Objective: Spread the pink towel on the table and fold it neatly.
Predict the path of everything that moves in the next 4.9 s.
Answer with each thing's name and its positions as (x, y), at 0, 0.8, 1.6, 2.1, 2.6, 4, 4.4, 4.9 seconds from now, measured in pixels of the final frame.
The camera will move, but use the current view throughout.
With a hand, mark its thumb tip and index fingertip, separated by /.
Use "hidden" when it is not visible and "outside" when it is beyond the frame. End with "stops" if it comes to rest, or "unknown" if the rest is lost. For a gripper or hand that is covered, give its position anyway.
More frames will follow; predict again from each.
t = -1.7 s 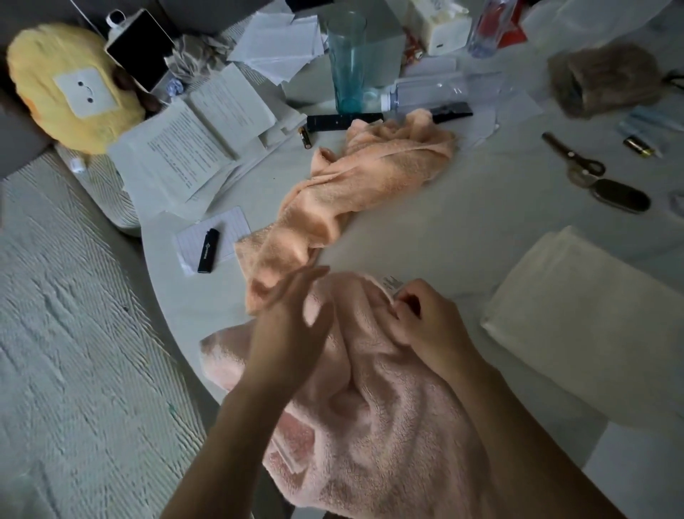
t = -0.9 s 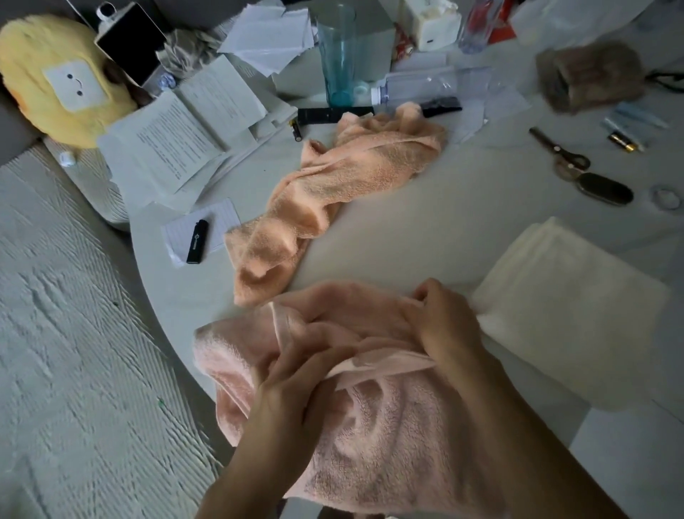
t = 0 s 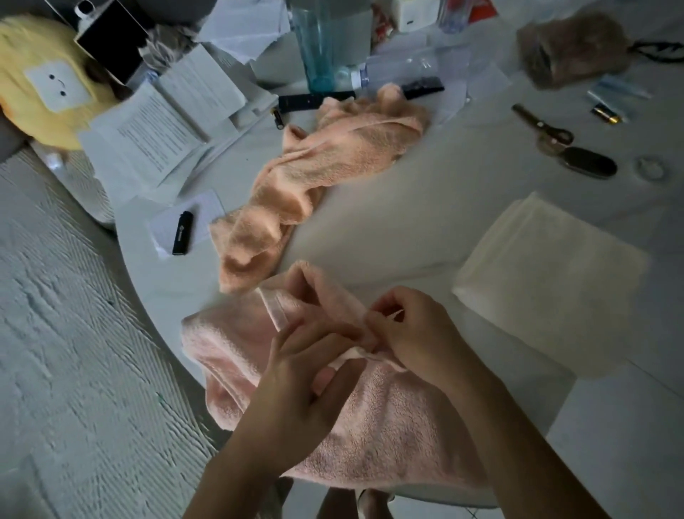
pink towel: (358, 401) (342, 402) (345, 356) (337, 356) (343, 365) (361, 425) (365, 406) (360, 400)
left hand: (357, 357)/(371, 350) (375, 323)/(379, 302) (230, 310)/(228, 302) (239, 397)/(232, 403) (287, 439)/(255, 416) outside outside (252, 450)/(249, 452)
right hand: (366, 314)/(371, 312) (376, 335)/(361, 316) (398, 275)/(426, 239) (433, 389)/(454, 348) (467, 436)/(472, 423) (555, 470)/(552, 479) (540, 472)/(546, 489) (495, 423)/(494, 402)

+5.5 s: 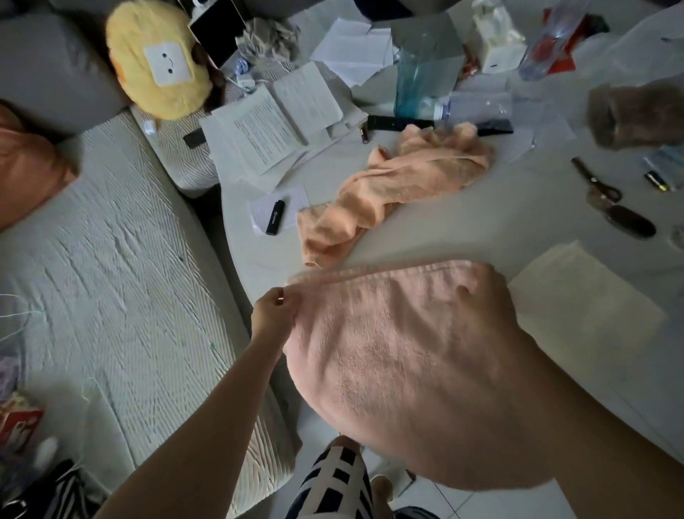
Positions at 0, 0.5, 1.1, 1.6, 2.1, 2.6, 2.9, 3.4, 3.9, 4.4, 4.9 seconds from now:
pink towel: (406, 364) (401, 338) (402, 350) (393, 347) (396, 349) (395, 367) (407, 390) (396, 345) (390, 306) (370, 316) (377, 321)
left hand: (293, 294)/(298, 301) (285, 268)/(291, 276) (290, 270)/(281, 264) (341, 296)/(339, 266) (334, 383)/(332, 390) (298, 444)/(300, 452) (267, 451)/(268, 438) (245, 366)/(248, 348) (286, 260)/(283, 260) (281, 301)/(278, 318) (277, 312)/(265, 303)
right hand: (462, 287)/(471, 271) (479, 244)/(476, 243) (460, 256)/(482, 238) (435, 294)/(439, 270) (500, 440)/(513, 405) (527, 464)/(523, 468) (568, 459)/(568, 475) (554, 392)/(551, 379) (478, 258)/(484, 261) (465, 289)/(480, 262) (374, 332)/(402, 299)

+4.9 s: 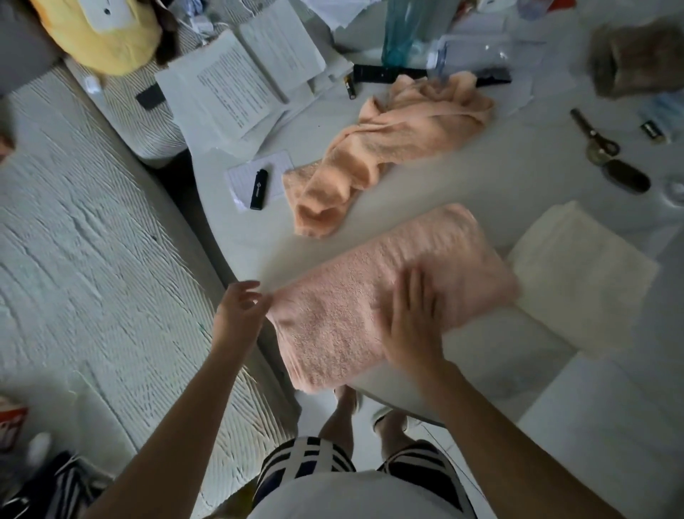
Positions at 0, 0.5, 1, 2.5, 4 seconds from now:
pink towel: (379, 296) (401, 288) (402, 328) (440, 361) (435, 317)
left hand: (273, 295)/(259, 286) (343, 307)/(329, 265) (336, 339)/(326, 346) (395, 378)/(392, 367) (423, 245)/(417, 253)
right hand: (378, 309)/(404, 272) (439, 265)/(452, 230) (420, 365)/(468, 331) (482, 380)/(484, 367) (482, 271)/(482, 275)

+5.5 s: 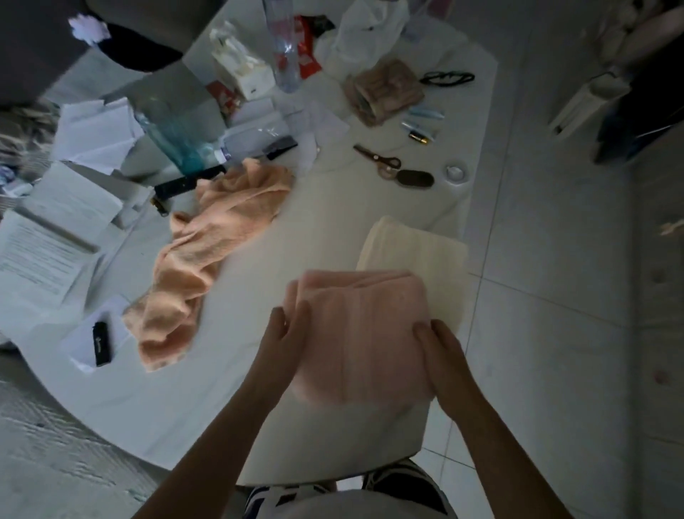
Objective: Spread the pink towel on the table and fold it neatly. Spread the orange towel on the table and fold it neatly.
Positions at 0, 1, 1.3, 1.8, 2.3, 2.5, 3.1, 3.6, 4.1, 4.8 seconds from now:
pink towel: (361, 337) (342, 345) (325, 383) (330, 388) (327, 390) (326, 381) (313, 397) (417, 272) (419, 267) (412, 276)
orange towel: (205, 241) (205, 241) (205, 241) (205, 241) (205, 241) (205, 241) (205, 241) (205, 241) (205, 241) (237, 222)
left hand: (303, 299)/(309, 313) (296, 341)/(292, 329) (283, 366)/(255, 372) (304, 369)/(293, 335) (300, 339)/(295, 345) (296, 328)/(293, 333) (272, 347)/(269, 374) (376, 250)/(362, 239) (416, 265)/(405, 234) (226, 242)/(201, 227)
right hand: (415, 322)/(408, 329) (391, 344)/(374, 320) (361, 353)/(366, 352) (356, 352)/(350, 327) (353, 328)/(356, 330) (353, 322)/(353, 322) (347, 345)/(348, 365) (457, 259)/(465, 266) (405, 274)/(436, 234) (314, 304)/(302, 298)

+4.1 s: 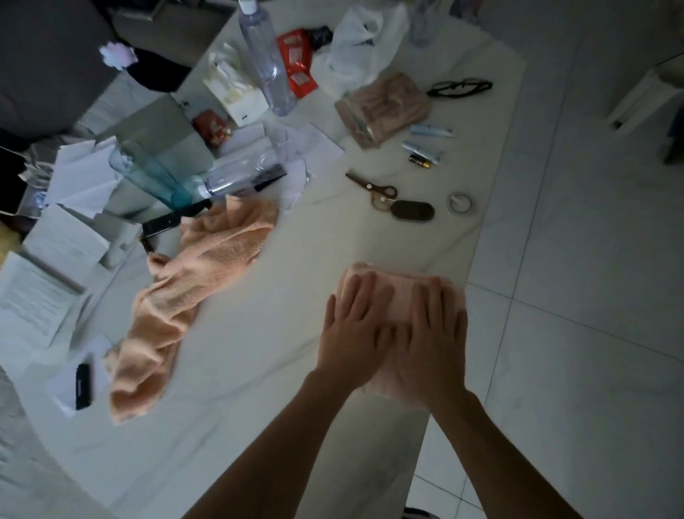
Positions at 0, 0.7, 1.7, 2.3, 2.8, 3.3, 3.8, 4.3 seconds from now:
orange towel: (190, 280) (217, 260) (233, 368) (110, 364) (260, 415) (258, 423) (229, 432) (234, 429)
left hand: (394, 325)/(385, 285) (199, 286)/(178, 269) (201, 392)/(196, 402) outside (167, 498)/(166, 490) (188, 364)/(184, 359) (125, 482)/(149, 471) (138, 370)/(145, 365)
right hand: (380, 335)/(421, 288) (270, 372)/(259, 362) (287, 415)/(279, 421) (259, 346)/(178, 367) (324, 464)/(340, 453) (321, 461)/(314, 455) (289, 433)/(296, 435) (275, 333)/(310, 311)

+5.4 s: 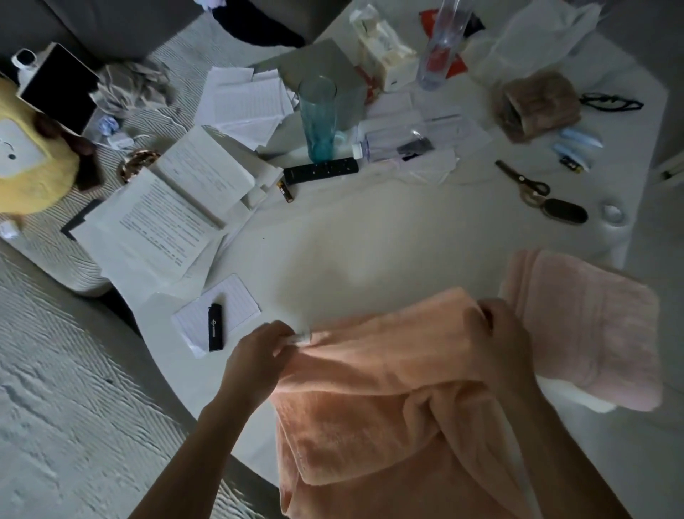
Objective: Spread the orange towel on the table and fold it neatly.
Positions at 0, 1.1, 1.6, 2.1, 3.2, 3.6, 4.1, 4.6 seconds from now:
orange towel: (395, 407) (375, 391) (388, 430) (405, 458) (402, 448) (380, 429) (378, 374) (381, 372)
left hand: (290, 345)/(292, 341) (318, 445)/(295, 413) (312, 503)/(319, 505) outside (284, 386)/(243, 376) (285, 367)/(285, 372) (277, 279)/(283, 280) (268, 281)/(275, 282)
right hand: (470, 310)/(468, 311) (470, 419)/(477, 426) (491, 453)/(493, 458) (538, 455)/(537, 483) (444, 377)/(453, 344) (437, 325)/(441, 313) (448, 279)/(445, 280) (455, 278)/(455, 276)

